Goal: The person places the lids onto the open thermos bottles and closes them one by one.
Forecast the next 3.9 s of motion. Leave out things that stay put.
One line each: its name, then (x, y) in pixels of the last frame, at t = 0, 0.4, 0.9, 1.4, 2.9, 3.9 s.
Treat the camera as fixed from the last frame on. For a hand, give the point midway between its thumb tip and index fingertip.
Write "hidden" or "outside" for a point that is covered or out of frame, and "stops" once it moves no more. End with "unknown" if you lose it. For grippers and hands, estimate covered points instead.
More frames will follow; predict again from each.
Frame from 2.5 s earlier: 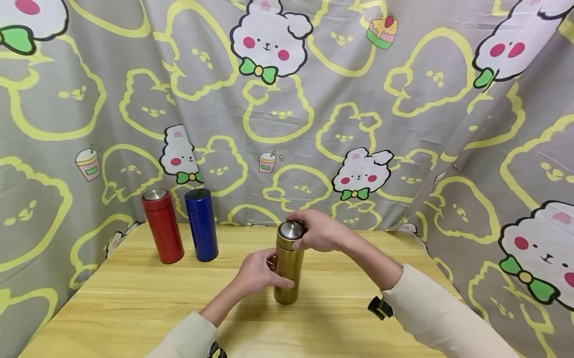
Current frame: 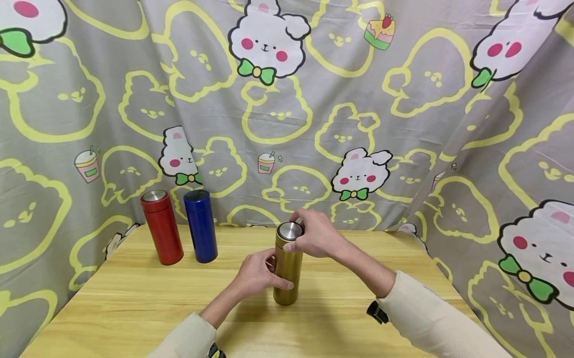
gold thermos bottle: (287, 273) (287, 274) (287, 274) (287, 274) (287, 274) (234, 260)
gold thermos lid with silver top: (290, 235) (289, 234) (289, 234) (289, 235) (290, 234) (231, 223)
left hand: (289, 275) (289, 276) (289, 275) (289, 274) (288, 276) (236, 264)
right hand: (287, 238) (287, 237) (289, 235) (289, 238) (287, 238) (313, 242)

